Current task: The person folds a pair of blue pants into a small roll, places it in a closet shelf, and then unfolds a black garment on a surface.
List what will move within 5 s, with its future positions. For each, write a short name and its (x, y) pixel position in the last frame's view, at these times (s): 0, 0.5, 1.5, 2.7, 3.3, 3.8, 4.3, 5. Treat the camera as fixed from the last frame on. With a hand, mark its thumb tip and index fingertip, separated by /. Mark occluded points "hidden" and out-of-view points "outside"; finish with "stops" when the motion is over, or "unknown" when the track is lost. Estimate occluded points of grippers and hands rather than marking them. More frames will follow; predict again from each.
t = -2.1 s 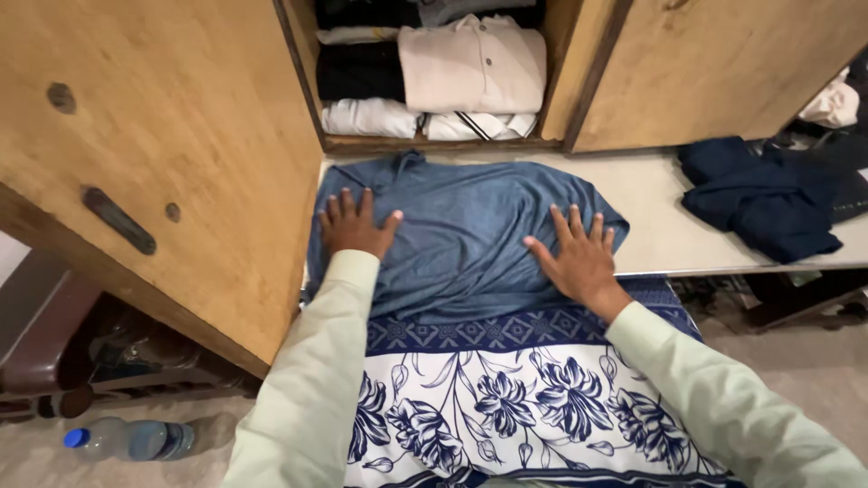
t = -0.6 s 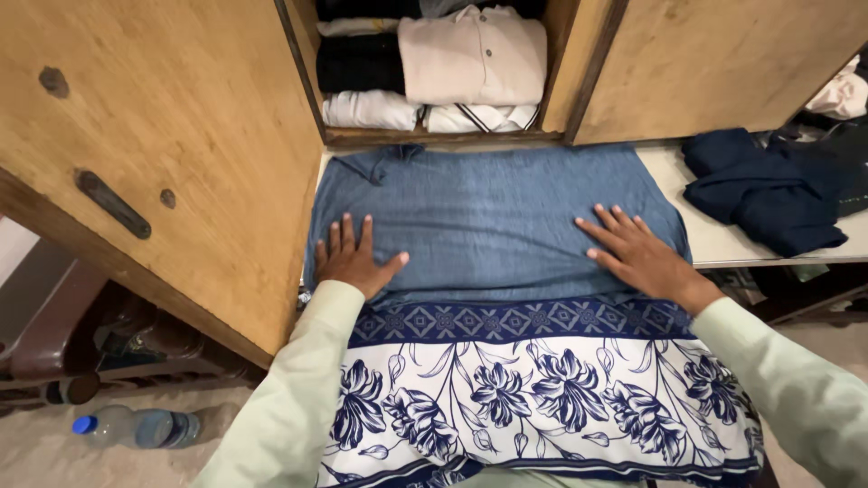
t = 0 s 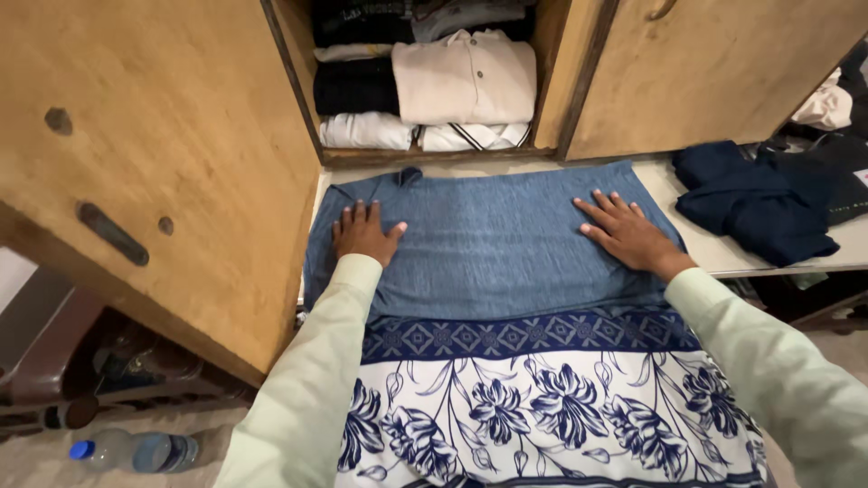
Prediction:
blue heathered garment: (495, 244) (496, 244) (501, 238) (500, 263) (492, 246) (492, 243) (491, 245) (492, 237)
left hand: (405, 221)/(375, 195) (400, 196)/(382, 185) (367, 154)/(367, 149) (365, 225)/(362, 224) (394, 208)/(359, 184) (394, 207)/(374, 185) (374, 206)/(350, 195) (392, 215)/(365, 189)
right hand: (584, 231)/(578, 199) (608, 181)/(597, 164) (611, 170)/(613, 160) (620, 209)/(620, 197) (595, 198)/(599, 170) (584, 205)/(586, 176) (592, 206)/(599, 173) (599, 204)/(596, 174)

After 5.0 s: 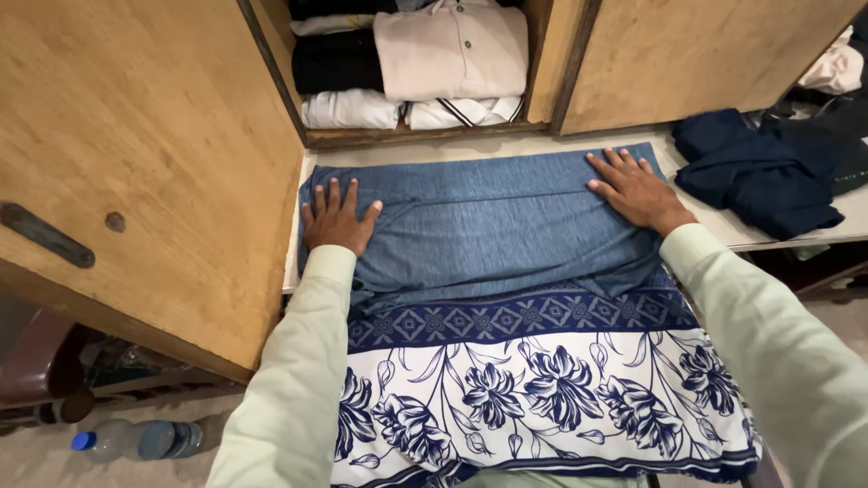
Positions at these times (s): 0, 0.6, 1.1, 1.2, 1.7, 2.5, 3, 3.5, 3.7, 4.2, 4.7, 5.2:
blue heathered garment: (484, 225) (482, 225) (483, 227) (481, 224) (478, 229) (485, 228) (484, 215) (483, 220) (483, 223) (482, 242) (483, 237) (486, 236)
left hand: (380, 206)/(352, 180) (387, 222)/(361, 193) (381, 232)/(355, 198) (380, 238)/(356, 207) (361, 194)/(357, 179) (338, 178)/(342, 173) (327, 150)/(329, 148) (328, 149)/(331, 148) (323, 165)/(328, 164) (325, 236)/(332, 234) (345, 234)/(352, 204) (334, 214)/(335, 201)
right hand: (594, 186)/(591, 155) (588, 202)/(580, 169) (585, 214)/(577, 179) (587, 217)/(577, 183) (594, 170)/(585, 151) (600, 161)/(588, 141) (618, 124)/(614, 117) (624, 124)/(617, 116) (642, 142)/(634, 132) (655, 204)/(637, 193) (613, 182)/(611, 162) (600, 193)/(598, 161)

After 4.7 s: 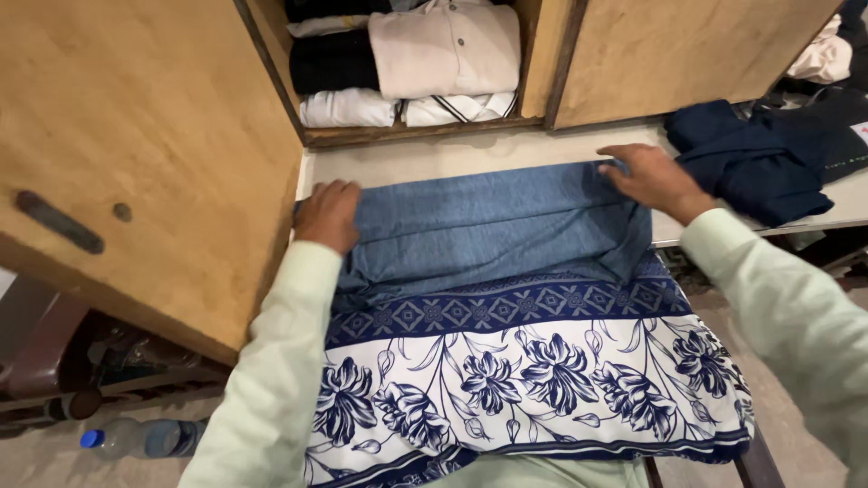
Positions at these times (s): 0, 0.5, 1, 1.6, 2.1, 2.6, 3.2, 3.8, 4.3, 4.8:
blue heathered garment: (477, 228) (481, 227) (487, 225) (473, 218) (473, 216) (477, 214) (483, 212) (481, 198) (475, 203) (476, 207)
left hand: (343, 225)/(350, 196) (333, 207)/(333, 194) (394, 199)/(386, 173) (389, 198)/(367, 164) (379, 188)/(361, 158) (369, 180)/(354, 153) (353, 171)/(348, 152) (341, 163)/(345, 157) (342, 213)/(355, 204) (379, 205)/(381, 192)
right hand: (604, 172)/(603, 154) (593, 184)/(591, 153) (581, 177)/(579, 147) (559, 180)/(565, 147) (587, 175)/(591, 145) (599, 162)/(601, 137) (602, 151)/(598, 134) (623, 133)/(615, 132) (644, 170)/(623, 156) (608, 175)/(601, 157)

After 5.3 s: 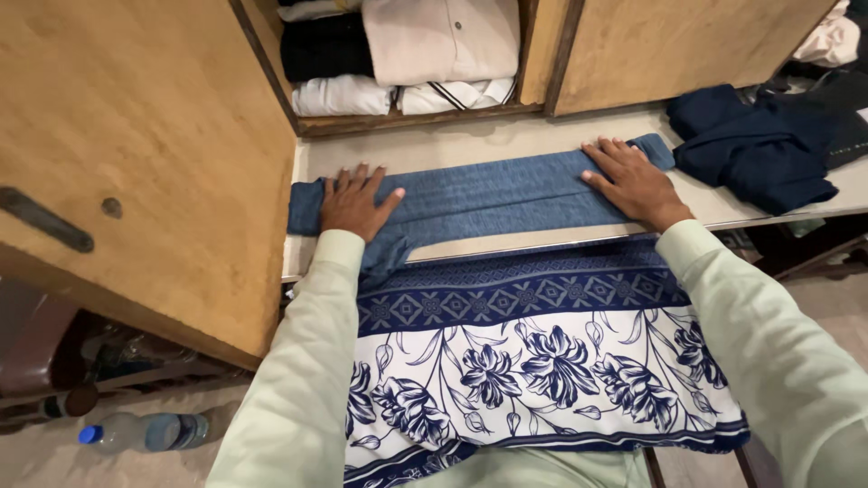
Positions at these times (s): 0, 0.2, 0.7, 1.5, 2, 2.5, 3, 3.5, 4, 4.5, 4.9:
blue heathered garment: (481, 199) (484, 201) (483, 206) (482, 187) (480, 188) (481, 186) (479, 183) (478, 182) (467, 181) (470, 179) (462, 179)
left hand: (403, 193)/(383, 164) (400, 194)/(381, 166) (408, 292)/(396, 239) (363, 175)/(356, 171) (375, 217)/(373, 183) (374, 176)/(376, 159) (434, 196)/(413, 166) (413, 190)/(406, 164) (407, 182)/(400, 155) (445, 196)/(428, 165) (455, 192)/(446, 161)
right hand: (585, 177)/(586, 144) (591, 179)/(593, 144) (607, 235)/(597, 187) (595, 155)/(604, 152) (577, 166)/(569, 146) (577, 169)/(569, 145) (573, 170)/(572, 142) (571, 169)/(569, 142) (551, 168)/(552, 141) (596, 152)/(632, 133) (595, 153)/(625, 149)

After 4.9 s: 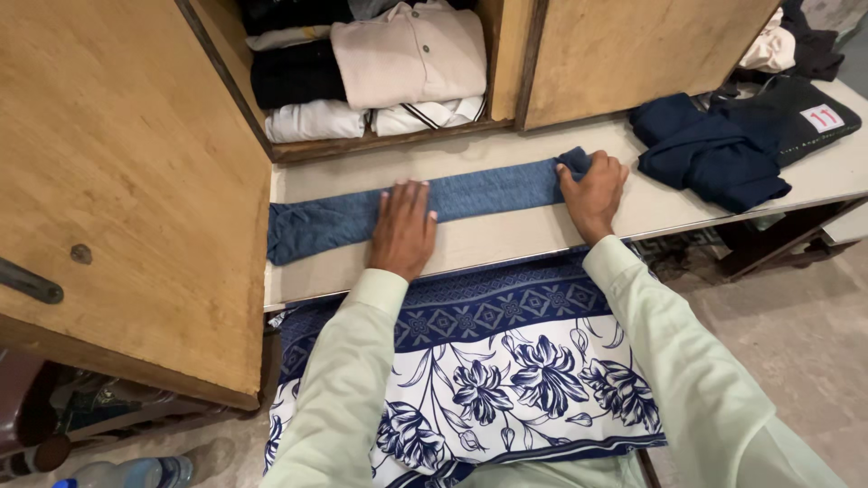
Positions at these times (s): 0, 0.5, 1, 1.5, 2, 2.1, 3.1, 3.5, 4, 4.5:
blue heathered garment: (437, 199) (437, 200) (400, 210) (394, 209) (399, 210) (400, 209) (394, 210) (387, 210) stops
left hand: (431, 213)/(419, 183) (444, 225)/(433, 193) (444, 225)/(432, 193) (443, 227)/(431, 193) (476, 228)/(462, 193) (475, 228)/(462, 194) (470, 225)/(457, 192) (463, 221)/(443, 195) (463, 219)/(449, 186) (460, 219)/(441, 190)
right hand: (562, 167)/(590, 162) (564, 151)/(588, 140) (494, 162)/(507, 147) (472, 194)/(484, 160) (518, 174)/(534, 175) (516, 176)/(534, 177) (496, 151)/(511, 143) (472, 156)/(470, 148) (458, 197)/(458, 165) (479, 182)/(498, 178)

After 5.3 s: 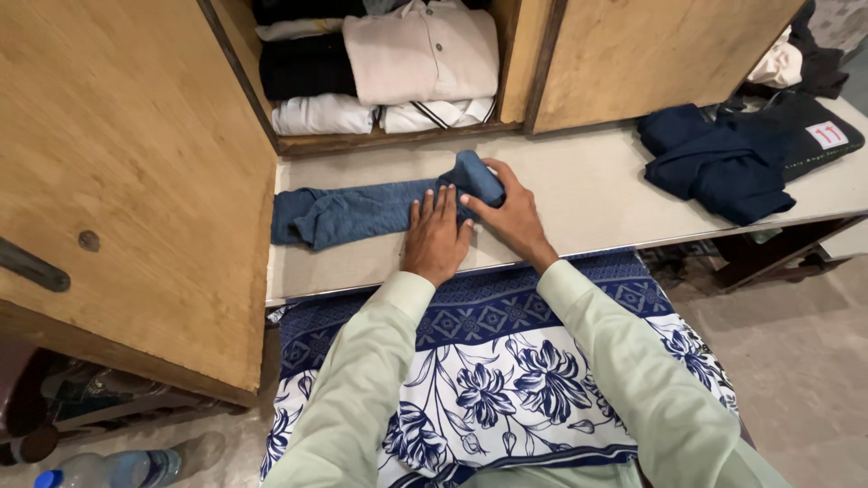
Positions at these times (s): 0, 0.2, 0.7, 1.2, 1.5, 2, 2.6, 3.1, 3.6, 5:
blue heathered garment: (393, 209) (398, 207) (428, 200) (400, 205) (402, 205) (396, 202) (396, 201) (399, 203) (403, 204) (410, 201)
left hand: (471, 222)/(450, 187) (474, 224)/(453, 186) (487, 228)/(470, 194) (435, 186)/(440, 176) (438, 190)/(446, 183) (432, 197)/(420, 170) (427, 194)/(409, 167) (458, 223)/(441, 182) (464, 225)/(446, 189) (382, 198)/(365, 195)
right hand: (464, 198)/(485, 159) (479, 190)/(496, 159) (522, 165)/(535, 153) (459, 190)/(459, 153) (448, 213)/(445, 167) (446, 201)/(439, 170) (471, 181)/(485, 167) (473, 181)/(483, 173) (469, 188)/(487, 161) (412, 217)/(423, 176)

